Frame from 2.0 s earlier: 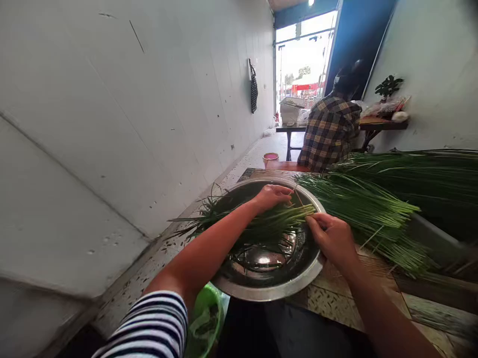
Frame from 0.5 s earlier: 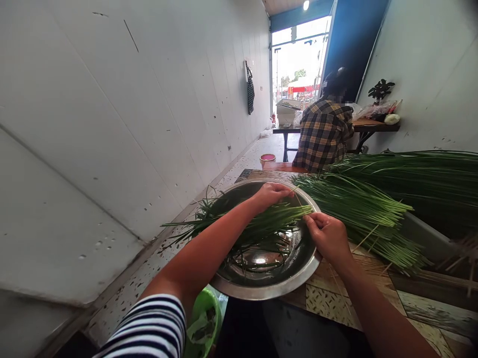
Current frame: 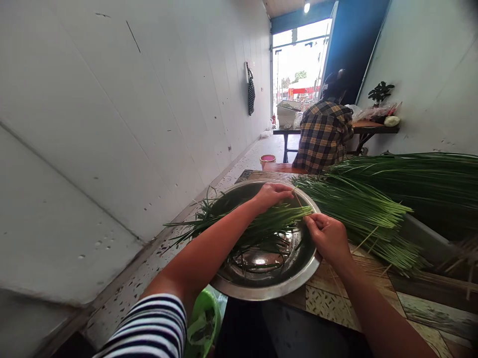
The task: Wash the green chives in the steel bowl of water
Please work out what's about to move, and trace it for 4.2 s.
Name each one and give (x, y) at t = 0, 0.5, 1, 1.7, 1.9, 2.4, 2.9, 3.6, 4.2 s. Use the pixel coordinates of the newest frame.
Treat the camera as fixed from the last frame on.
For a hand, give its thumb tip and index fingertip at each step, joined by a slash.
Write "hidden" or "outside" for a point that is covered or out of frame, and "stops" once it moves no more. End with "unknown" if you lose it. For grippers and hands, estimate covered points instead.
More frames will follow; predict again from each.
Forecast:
bunch of green chives on a bamboo skewer: (273, 221) (273, 220) (273, 221) (274, 220) (272, 222) (270, 221) (271, 229) stops
left hand: (293, 192)/(294, 191) (295, 193)/(295, 195) (294, 193)/(296, 194) (295, 196)/(297, 196) (299, 208)/(301, 208) (281, 230)/(271, 225) (270, 258)/(268, 233) (276, 209)/(277, 207) (291, 198)/(288, 198)

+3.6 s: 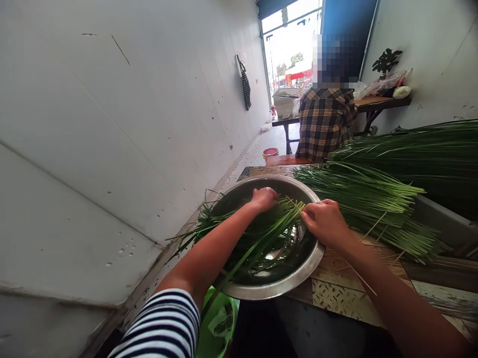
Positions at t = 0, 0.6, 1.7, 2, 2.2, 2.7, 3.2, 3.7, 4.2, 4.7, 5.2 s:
left hand: (278, 203)/(279, 202) (290, 191)/(288, 192) (289, 193)/(289, 192) (295, 199)/(296, 198) (288, 198)/(290, 197) unknown

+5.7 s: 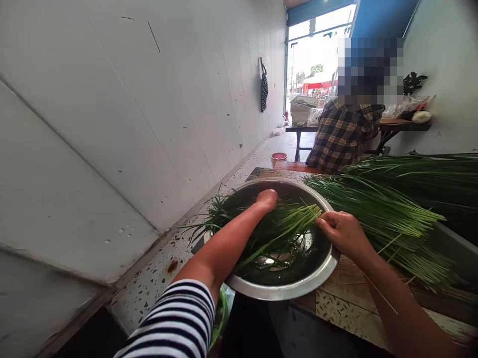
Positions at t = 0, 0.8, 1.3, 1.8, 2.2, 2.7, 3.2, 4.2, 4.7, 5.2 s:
left hand: (276, 204)/(279, 202) (300, 198)/(298, 196) (301, 200)/(300, 198) (273, 199)/(278, 199) (272, 205)/(272, 203) (294, 198)/(292, 196) (300, 197)/(298, 196) (301, 201)/(302, 199) (288, 204)/(292, 202) (296, 212)/(297, 211)
right hand: (318, 219)/(319, 228) (318, 216)/(317, 225) (318, 216)/(316, 225) (317, 217)/(319, 228) (317, 216)/(320, 228) (318, 216)/(317, 225) (318, 216)/(317, 225) (318, 216)/(317, 226) (319, 234)/(323, 247) (321, 232)/(321, 242)

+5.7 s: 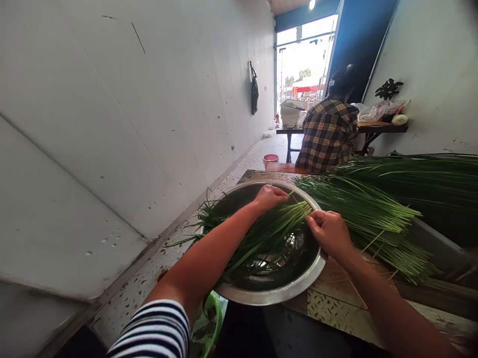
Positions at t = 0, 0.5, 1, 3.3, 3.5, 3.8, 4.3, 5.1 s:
right hand: (307, 217)/(307, 226) (307, 217)/(308, 226) (309, 218)/(309, 228) (311, 225)/(309, 231) (311, 226)/(309, 231) (312, 222)/(310, 228) (314, 222)/(313, 226) (316, 220)/(317, 229)

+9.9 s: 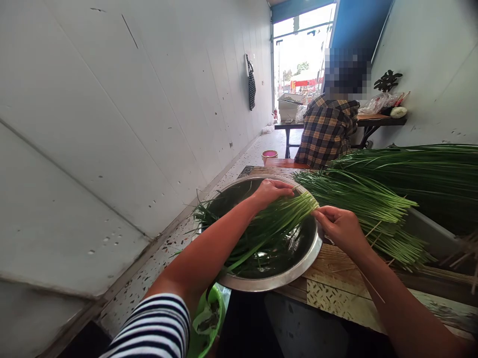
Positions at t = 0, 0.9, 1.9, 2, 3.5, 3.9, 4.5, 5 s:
bunch of green chives on a bamboo skewer: (277, 219) (270, 232) (261, 243) (261, 243) (273, 221) (273, 221) (273, 221) (268, 222)
left hand: (295, 191)/(295, 189) (281, 200)/(282, 198) (275, 209)/(277, 208) (276, 207)/(278, 203) (295, 192)/(291, 192) (295, 192)/(291, 191) (295, 195)/(293, 191) (282, 190)/(282, 190)
right hand: (312, 212)/(310, 217) (304, 236)/(304, 245) (288, 264)/(290, 275) (287, 264)/(290, 276) (312, 215)/(305, 219) (312, 214)/(307, 221) (312, 215)/(307, 223) (307, 223)/(302, 227)

